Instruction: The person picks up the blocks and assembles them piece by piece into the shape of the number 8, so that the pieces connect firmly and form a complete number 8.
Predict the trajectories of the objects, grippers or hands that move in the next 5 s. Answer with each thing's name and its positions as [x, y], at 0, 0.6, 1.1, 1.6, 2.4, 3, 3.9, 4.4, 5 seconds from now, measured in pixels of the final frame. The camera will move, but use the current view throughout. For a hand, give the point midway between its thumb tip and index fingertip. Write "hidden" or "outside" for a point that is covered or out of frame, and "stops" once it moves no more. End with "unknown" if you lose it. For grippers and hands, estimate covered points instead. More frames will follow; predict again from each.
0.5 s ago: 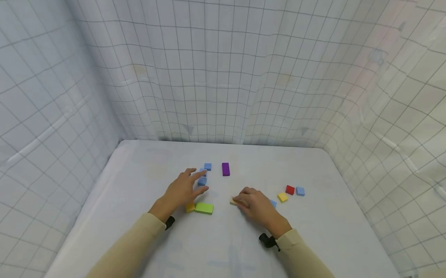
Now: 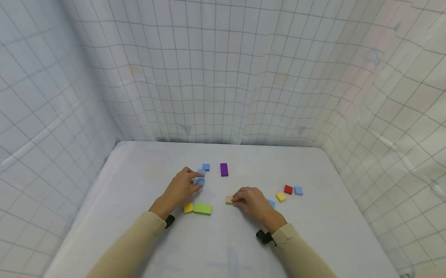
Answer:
light blue square block: [200, 181] [201, 183] [203, 184] [207, 186] [215, 188] [218, 189] stops
left hand: [195, 182] [195, 185] [197, 186] [201, 188] [208, 189] [211, 190] stops

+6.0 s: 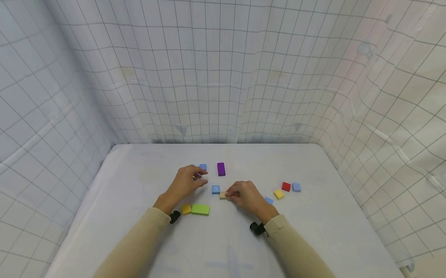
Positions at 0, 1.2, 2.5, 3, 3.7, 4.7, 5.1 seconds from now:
light blue square block: hidden [198, 174] [200, 183] [203, 188] [206, 193] [211, 200] [213, 201]
left hand: [200, 178] [192, 176] [193, 186] [195, 191] [199, 196] [203, 203] [206, 205]

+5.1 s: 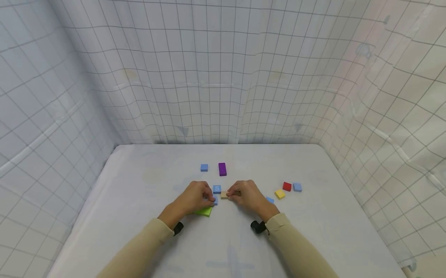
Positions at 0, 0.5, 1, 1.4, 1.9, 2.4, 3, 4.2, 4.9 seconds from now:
right hand: [221, 196] [221, 196] [221, 196] [221, 196] [220, 195] [220, 194] [225, 195] [257, 199] [259, 204]

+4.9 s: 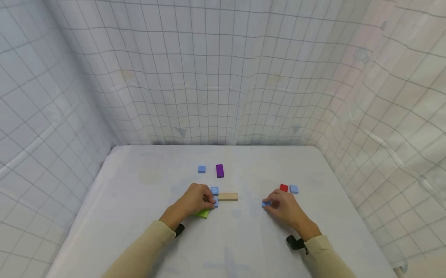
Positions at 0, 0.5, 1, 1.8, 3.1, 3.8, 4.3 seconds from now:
light blue square block: [266, 204] [265, 203] [262, 203] [255, 199] [247, 194] [243, 192] [241, 190]
right hand: [257, 206] [258, 208] [254, 207] [248, 203] [240, 198] [237, 195] [234, 193]

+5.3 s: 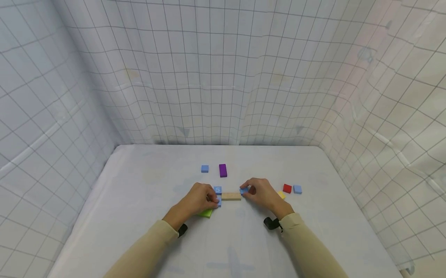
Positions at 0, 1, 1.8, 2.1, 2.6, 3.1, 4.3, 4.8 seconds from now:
yellow square block: [282, 195] [282, 195] [282, 195] [282, 195] [282, 195] [282, 195] [277, 197] [273, 198]
right hand: [235, 192] [238, 191] [251, 189] [258, 189] [272, 188] [275, 191] [271, 198] [268, 200]

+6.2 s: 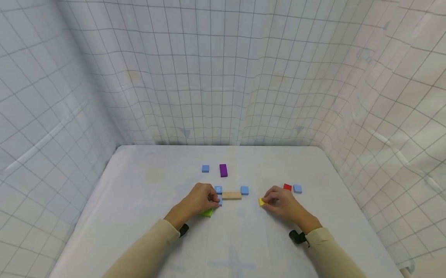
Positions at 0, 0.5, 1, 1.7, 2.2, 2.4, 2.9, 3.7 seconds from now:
yellow square block: [262, 202] [259, 202] [255, 202] [251, 202] [248, 202] [248, 202] stops
right hand: [256, 205] [253, 205] [249, 205] [245, 205] [242, 205] stops

